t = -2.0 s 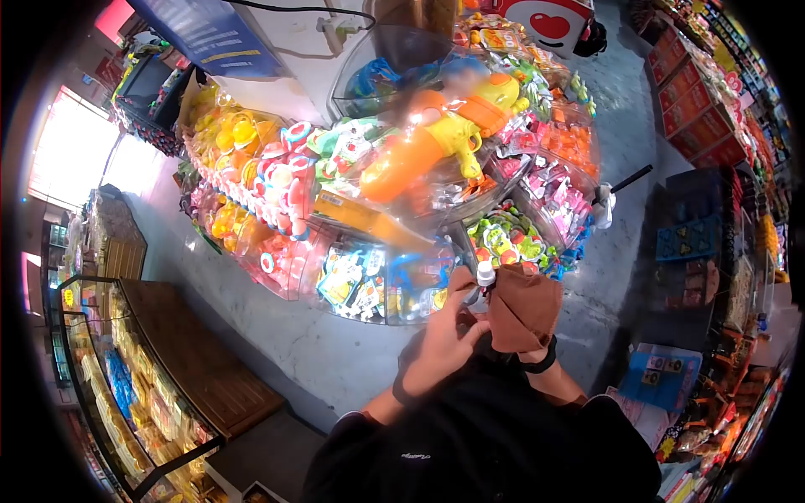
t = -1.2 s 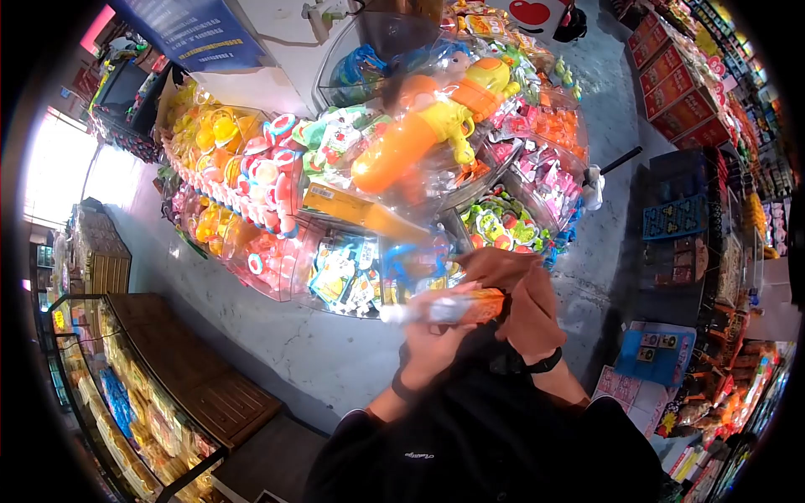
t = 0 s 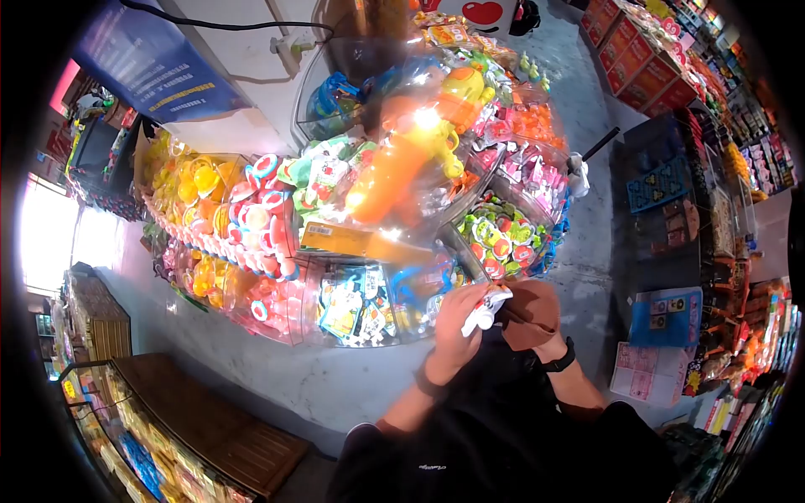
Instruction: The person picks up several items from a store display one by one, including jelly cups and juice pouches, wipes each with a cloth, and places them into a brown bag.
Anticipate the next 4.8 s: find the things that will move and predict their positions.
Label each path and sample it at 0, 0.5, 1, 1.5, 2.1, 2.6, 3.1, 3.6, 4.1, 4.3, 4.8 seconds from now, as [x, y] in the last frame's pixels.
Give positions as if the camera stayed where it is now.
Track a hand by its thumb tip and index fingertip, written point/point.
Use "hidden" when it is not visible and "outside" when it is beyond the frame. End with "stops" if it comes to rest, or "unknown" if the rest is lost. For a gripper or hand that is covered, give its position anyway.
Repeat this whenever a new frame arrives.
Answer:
brown cloth: [531, 312] [567, 279] [627, 234] [628, 214] [628, 208] [626, 218] [613, 205] [577, 251] [586, 250] [584, 264] [585, 269]
orange juice pouch with white cap: [485, 309] [478, 196] [479, 187] [472, 185] [464, 188] stops
green juice pouch: hidden hidden hidden hidden hidden [490, 231] [529, 212] [540, 236] [553, 244] [551, 238] [555, 246]
left hand: [483, 306]/[487, 290] [474, 211]/[473, 196] [465, 191]/[467, 180] [461, 190]/[462, 178] [508, 238]/[503, 228] [507, 240]/[493, 241] [543, 230]/[523, 211] [573, 274]/[543, 245] [571, 267]/[551, 242] [559, 272]/[546, 251] [569, 268]/[560, 248]
right hand: [506, 307]/[504, 289] [554, 267]/[571, 260] [614, 224]/[621, 217] [617, 205]/[618, 200] [621, 197]/[619, 193] [614, 211]/[620, 205] [622, 190]/[606, 180] [568, 255]/[543, 223] [558, 252]/[547, 222] [570, 246]/[550, 236] [567, 244]/[551, 228]

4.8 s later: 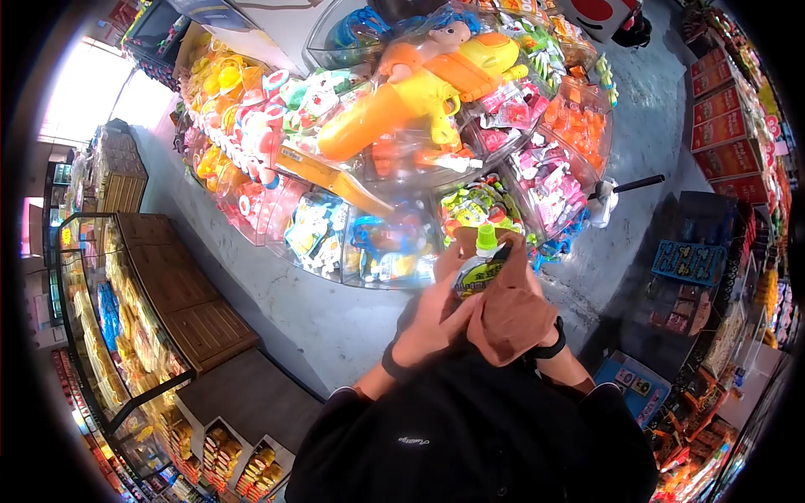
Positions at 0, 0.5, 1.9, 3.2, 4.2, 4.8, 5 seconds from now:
brown cloth: [508, 311] [523, 294] [575, 291] [640, 233] [603, 250] [617, 253] [595, 277]
green juice pouch: [479, 268] [488, 273] [474, 221] hidden hidden hidden hidden
green juice pouch: hidden hidden hidden [470, 224] [588, 224] [578, 242] [576, 246]
left hand: [482, 301]/[485, 273] [488, 304]/[492, 276] [480, 239]/[474, 234] [474, 248]/[473, 250] [585, 270]/[585, 269] [583, 281]/[570, 253] [580, 277]/[570, 255]
right hand: [502, 272]/[496, 245] [499, 279]/[505, 252] [627, 291]/[612, 269] [654, 215]/[650, 205] [591, 240]/[584, 198] [589, 255]/[588, 226] [592, 245]/[574, 236]

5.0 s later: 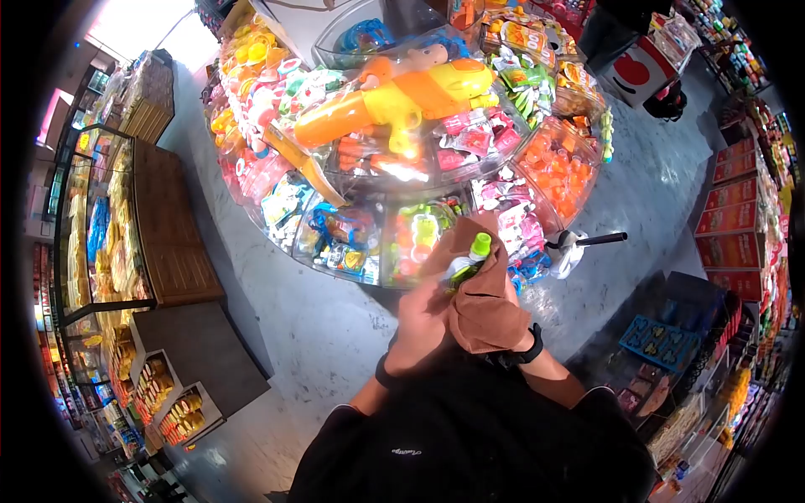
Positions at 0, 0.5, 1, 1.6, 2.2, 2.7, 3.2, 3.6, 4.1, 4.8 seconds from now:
brown cloth: [485, 306] [490, 309] [465, 327] [455, 327] [509, 314] [603, 266] [643, 246] [638, 227] [606, 254] [589, 281]
green juice pouch: [464, 265] [452, 277] [441, 280] [432, 286] [415, 232] hidden hidden hidden hidden hidden
pink and white juice pouch: hidden hidden hidden hidden hidden hidden [502, 206] [525, 224] [567, 254] [570, 269]
left hand: [461, 296]/[455, 272] [447, 307]/[439, 279] [430, 303]/[424, 280] [422, 303]/[420, 278] [414, 256]/[412, 244] [452, 245]/[445, 232] [515, 220]/[512, 209] [531, 239]/[523, 237] [579, 282]/[566, 272] [572, 300]/[564, 279]
right hand: [491, 272]/[473, 258] [458, 301]/[472, 256] [463, 287]/[451, 274] [433, 309]/[448, 267] [580, 285]/[568, 278] [642, 244]/[635, 238] [670, 222]/[664, 216] [654, 210]/[647, 202] [584, 244]/[588, 220] [580, 248]/[575, 243]

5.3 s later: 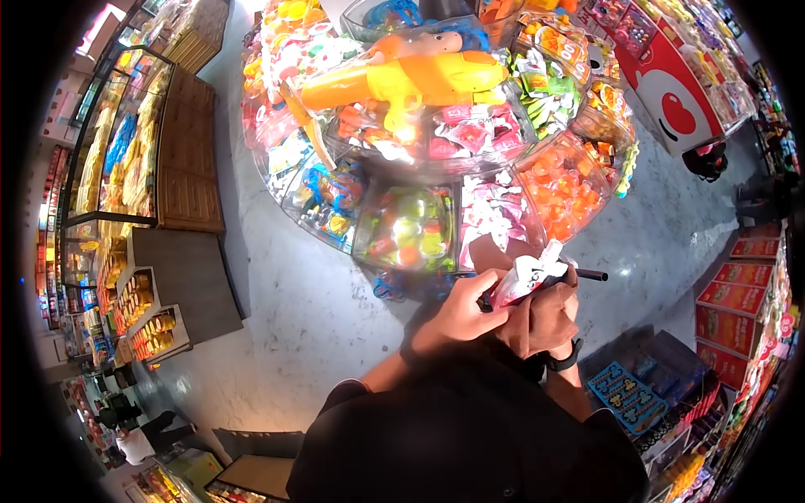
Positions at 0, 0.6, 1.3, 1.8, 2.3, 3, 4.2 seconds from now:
brown cloth: [538, 317] [565, 304] [570, 338] [629, 278] [646, 289] [655, 305] [637, 295]
pink and white juice pouch: [523, 277] [480, 223] hidden hidden hidden hidden hidden
pink and white juice pouch: hidden hidden [504, 197] [558, 254] [637, 282] [647, 286] [613, 301]
left hand: [510, 309]/[512, 282] [485, 236]/[481, 216] [507, 211]/[517, 197] [559, 253]/[554, 242] [638, 306]/[629, 268] [647, 308]/[639, 272] [616, 327]/[610, 284]
right hand: [528, 295]/[536, 289] [607, 292]/[607, 278] [618, 337]/[610, 326] [622, 257]/[628, 252] [642, 296]/[630, 271] [656, 311]/[635, 264] [623, 310]/[643, 277]

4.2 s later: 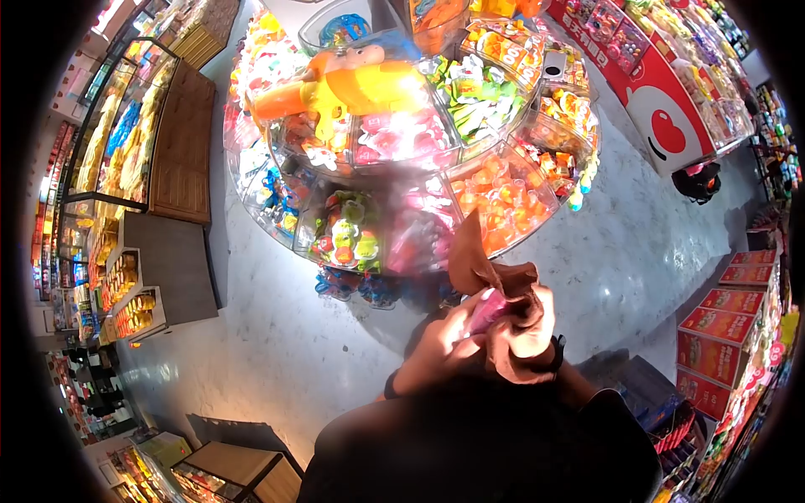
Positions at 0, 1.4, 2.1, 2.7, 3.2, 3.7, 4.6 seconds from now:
brown cloth: [509, 308] [616, 240] [633, 177] [642, 176] [625, 189] [630, 219] [633, 200]
pink and white juice pouch: [483, 312] [421, 222] hidden hidden hidden hidden hidden
orange jelly cup: hidden hidden hidden hidden [556, 203] [604, 241] [592, 224]
left hand: [484, 342]/[482, 293] [433, 229]/[431, 221] [625, 267]/[623, 261] [503, 234]/[492, 229] [572, 205]/[551, 194] [620, 244]/[607, 215] [601, 223]/[590, 209]
right hand: [490, 323]/[517, 287] [602, 223]/[636, 209] [649, 150]/[633, 146] [660, 149]/[641, 142] [609, 184]/[613, 166] [618, 234]/[606, 217] [622, 189]/[621, 183]

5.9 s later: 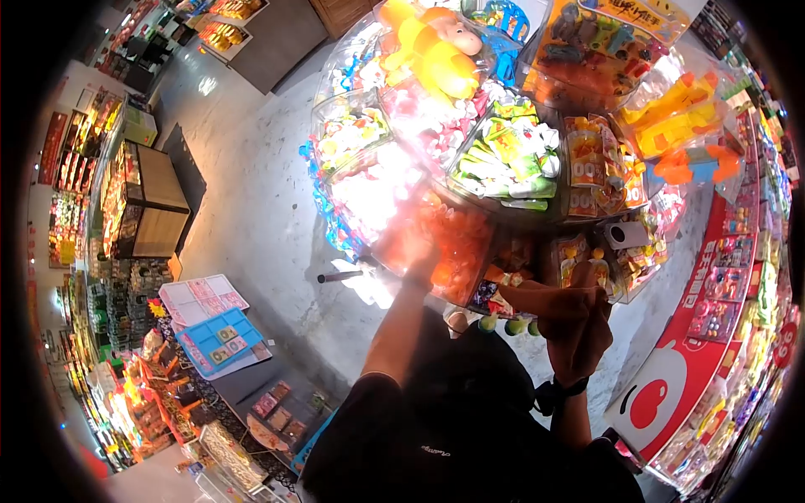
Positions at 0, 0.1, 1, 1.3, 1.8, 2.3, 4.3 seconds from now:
brown cloth: [572, 321] [572, 320] [481, 335] [471, 308] [505, 301] [522, 318] [541, 303]
orange jelly cup: hidden hidden [449, 323] [435, 311] [430, 256] hidden hidden
left hand: [429, 232]/[419, 222] [428, 232]/[418, 222] [462, 338]/[463, 311] [454, 325]/[441, 293] [438, 261]/[425, 249] [432, 226]/[425, 210] [434, 242]/[434, 230]
right hand: [592, 302]/[587, 290] [594, 304]/[586, 292] [460, 342]/[464, 319] [461, 326]/[458, 308] [502, 294]/[500, 287] [512, 308]/[517, 306] [575, 286]/[576, 266]

